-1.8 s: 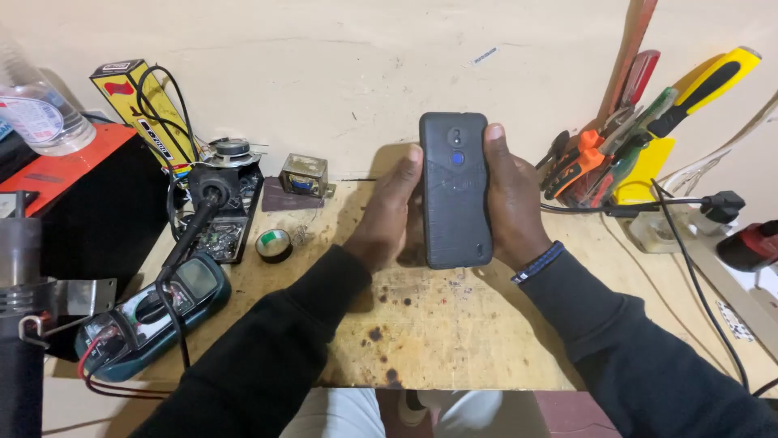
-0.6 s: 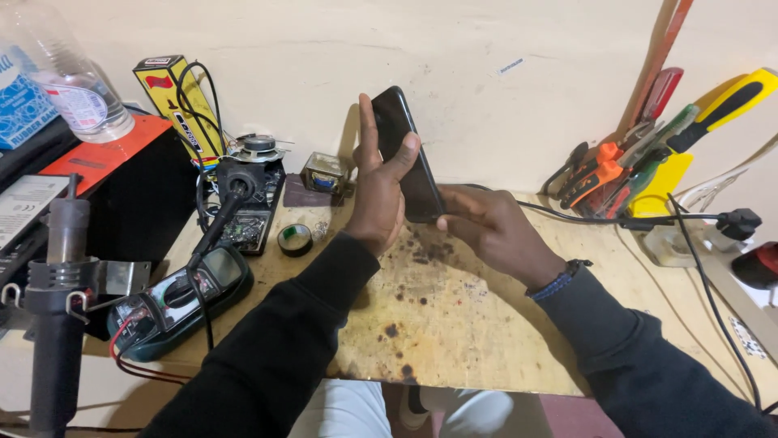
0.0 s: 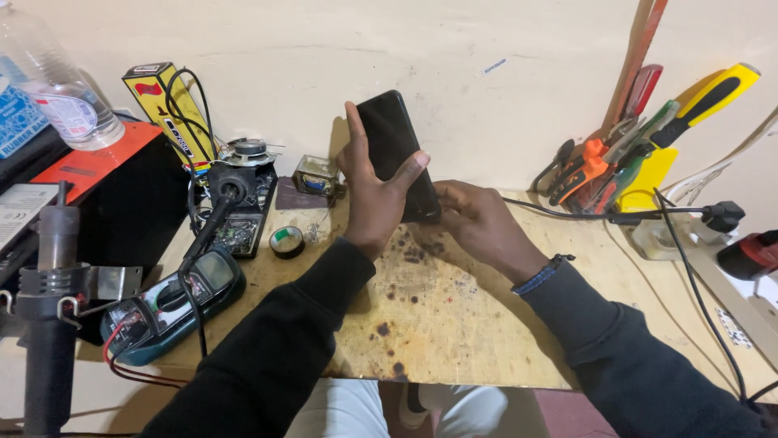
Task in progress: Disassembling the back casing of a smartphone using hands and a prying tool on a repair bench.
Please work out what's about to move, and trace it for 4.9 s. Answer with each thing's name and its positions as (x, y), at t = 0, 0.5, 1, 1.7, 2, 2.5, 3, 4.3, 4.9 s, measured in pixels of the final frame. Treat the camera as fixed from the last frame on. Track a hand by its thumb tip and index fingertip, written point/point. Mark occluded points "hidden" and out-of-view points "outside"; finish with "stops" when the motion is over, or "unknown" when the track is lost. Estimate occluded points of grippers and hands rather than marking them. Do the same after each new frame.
smartphone body: (399, 155) (399, 154) (401, 156) (402, 157) (406, 157) (411, 160) (442, 173) (431, 203) (426, 183)
black protective phone case: (417, 156) (420, 154) (425, 156) (425, 157) (432, 157) (424, 160) (468, 177) (476, 215) (443, 261)
blue phone back cover: hidden hidden hidden hidden hidden hidden hidden (431, 203) (426, 183)
left hand: (424, 152)/(342, 101) (427, 154)/(348, 98) (430, 160)/(354, 100) (433, 160)/(355, 100) (436, 170)/(359, 103) (434, 166)/(372, 103) (453, 220)/(431, 126) (418, 192)/(428, 189) (428, 171)/(438, 159)
right hand: (425, 214)/(409, 191) (431, 219)/(426, 199) (429, 219)/(429, 206) (427, 218)/(427, 205) (434, 219)/(435, 207) (440, 221)/(424, 208) (475, 170)/(457, 142) (497, 169)/(485, 161) (466, 192)/(455, 187)

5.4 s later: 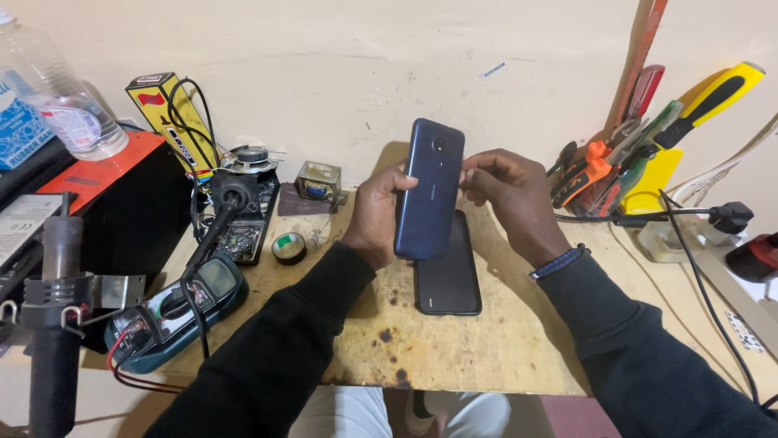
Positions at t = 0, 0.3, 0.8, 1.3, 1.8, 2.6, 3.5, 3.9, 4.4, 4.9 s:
smartphone body: (429, 190) (426, 190) (405, 170) (391, 164) (398, 161) (428, 187) (433, 185) (434, 191) (443, 199) (448, 206)
blue phone back cover: (429, 190) (419, 190) (395, 175) (388, 170) (404, 163) (450, 179) (459, 177) (461, 178) (469, 192) (479, 201)
left hand: (419, 179)/(437, 165) (410, 177)/(428, 158) (413, 154)/(368, 114) (406, 149)/(344, 109) (428, 158)/(347, 101) (457, 209)/(405, 119) (459, 218)/(398, 119) (446, 228)/(411, 122) (441, 243)/(438, 137) (446, 249)/(444, 147)
right hand: (468, 177)/(460, 170) (466, 174)/(458, 166) (433, 218)/(417, 182) (440, 222)/(414, 181) (442, 219)/(416, 185) (448, 185)/(433, 160) (450, 207)/(434, 159) (446, 193)/(432, 159) (478, 174)/(463, 145) (480, 164)/(466, 158)

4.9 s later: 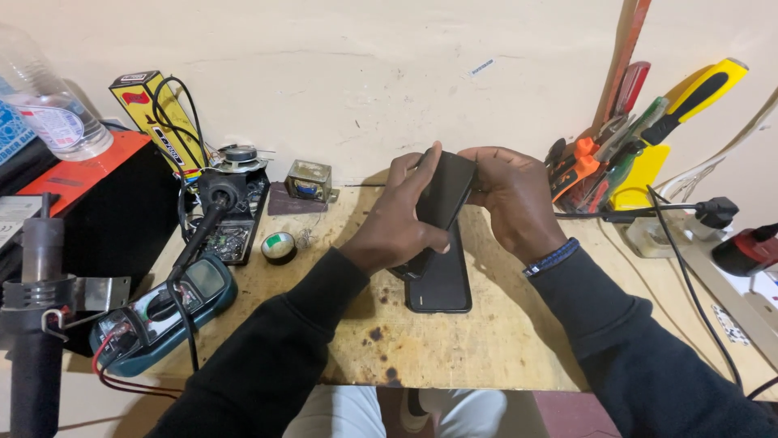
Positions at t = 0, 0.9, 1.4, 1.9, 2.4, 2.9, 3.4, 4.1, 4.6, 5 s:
smartphone body: (440, 204) (407, 203) (406, 185) (408, 185) (408, 189) (406, 185) (404, 179) (386, 174) (380, 167) (390, 175)
blue phone back cover: (462, 200) (448, 210) (437, 258) (430, 260) stops
phone battery: hidden (407, 209) (402, 197) (403, 198) (400, 209) (399, 212) (397, 203) (429, 171) (435, 208) (430, 226)
left hand: (438, 247)/(436, 146) (404, 193)/(417, 189) (402, 187)/(423, 153) (404, 189)/(423, 154) (380, 166)/(403, 166) (380, 150)/(418, 165) (387, 146)/(421, 160) (383, 138)/(396, 140) (375, 128)/(392, 131) (386, 139)/(402, 140)
right hand: (472, 163)/(458, 157) (472, 175)/(468, 152) (455, 210)/(456, 191) (447, 210)/(453, 198) (405, 230)/(408, 200) (406, 235)/(405, 206) (407, 233)/(404, 209) (469, 158)/(460, 149) (449, 182)/(439, 169) (433, 203)/(421, 187)

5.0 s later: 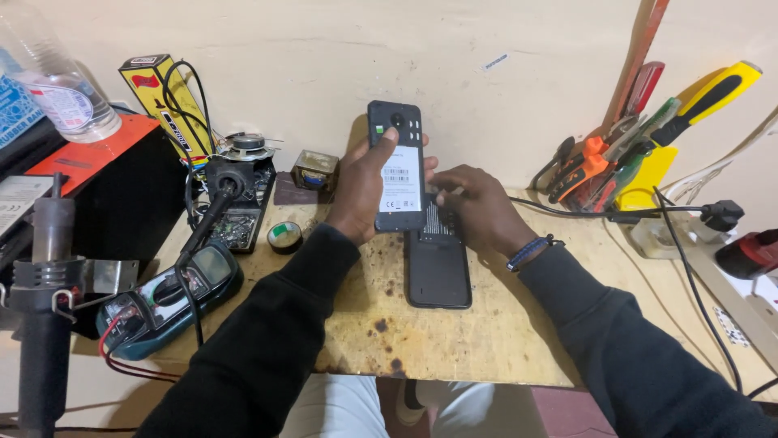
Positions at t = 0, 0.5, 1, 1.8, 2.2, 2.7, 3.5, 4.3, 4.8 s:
smartphone body: (396, 167) (416, 195) (416, 197) (403, 230) (408, 221) (389, 199) (396, 209) (414, 213) (418, 218)
small green screwdriver: hidden hidden (641, 142) (502, 148) (487, 170) (483, 245) (496, 244) (495, 249) (499, 258)
left hand: (394, 130)/(410, 132) (415, 151)/(446, 168) (394, 127)/(436, 130) (410, 151)/(442, 166) (407, 144)/(441, 161) (371, 125)/(411, 139) (383, 133)/(422, 147) (385, 136)/(425, 147) (386, 141)/(422, 154)
right hand: (437, 197)/(426, 181) (561, 130)/(556, 130) (639, 161)/(633, 145) (489, 144)/(514, 104) (478, 159)/(488, 128) (455, 223)/(457, 220) (451, 216)/(452, 204) (441, 170)/(447, 184) (440, 178)/(448, 189)

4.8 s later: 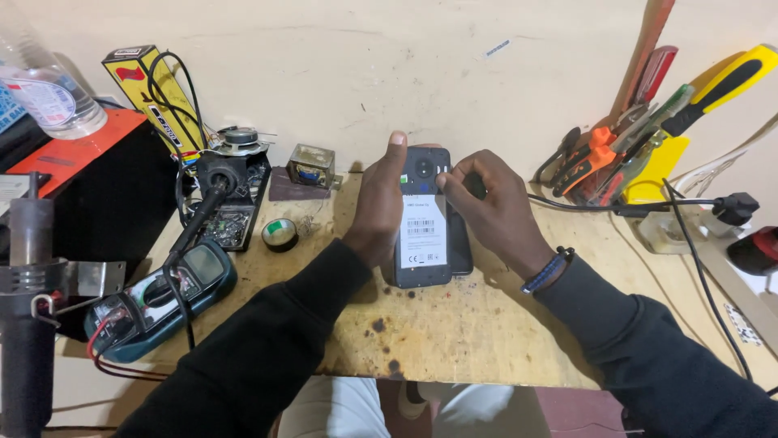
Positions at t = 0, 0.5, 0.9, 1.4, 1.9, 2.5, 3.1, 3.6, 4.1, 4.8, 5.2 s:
small green screwdriver: (506, 259) (504, 260) (497, 250) (496, 250) (499, 252) (504, 250) (504, 248) (505, 247) (508, 249) (505, 242) (505, 241)
left hand: (388, 139)/(426, 151) (404, 134)/(438, 156) (410, 133)/(439, 161) (400, 141)/(434, 165) (401, 140)/(449, 159) (410, 130)/(426, 157) (400, 139)/(434, 170) (402, 138)/(439, 174) (404, 140)/(438, 173) (403, 136)/(441, 169) (396, 131)/(434, 165)
right hand: (444, 176)/(453, 187) (440, 177)/(448, 193) (444, 178)/(450, 191) (448, 180)/(446, 190) (450, 180)/(444, 190) (447, 178)/(445, 190) (448, 184)/(445, 193) (449, 187)/(444, 195) (448, 190)/(443, 199) (452, 182)/(439, 195) (448, 182)/(440, 190)

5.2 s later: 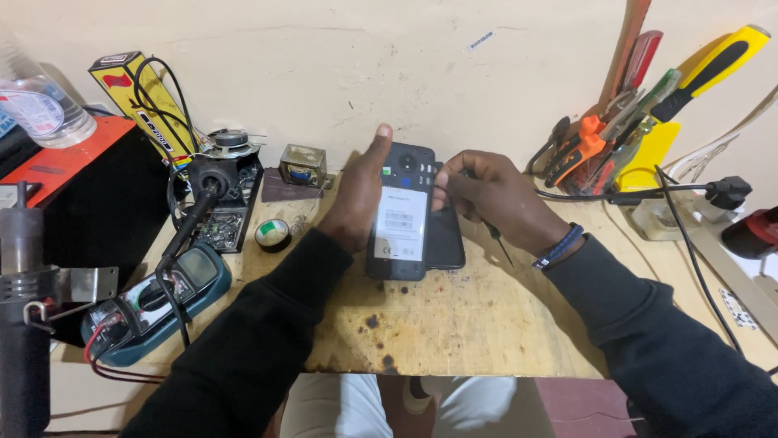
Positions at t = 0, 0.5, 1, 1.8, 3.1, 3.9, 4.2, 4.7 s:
smartphone body: (400, 212) (394, 209) (409, 223) (413, 225) (411, 224) (395, 206) (399, 211) (407, 248)
small green screwdriver: (495, 234) (496, 233) (497, 232) (501, 251) (496, 248) hidden hidden hidden
small SIM card: hidden hidden hidden (437, 178) (440, 180) (442, 195) (435, 178) hidden
left hand: (382, 128)/(422, 160) (378, 130)/(421, 161) (401, 137)/(438, 173) (405, 142)/(429, 173) (396, 141)/(436, 172) (369, 125)/(411, 151) (377, 132)/(417, 159) (406, 135)/(465, 188)
right hand: (436, 177)/(428, 186) (443, 206)/(436, 211) (441, 163)/(437, 186) (438, 174)/(438, 183) (437, 177)/(427, 179) (445, 191)/(439, 191) (445, 199)/(439, 204) (436, 179)/(421, 175)

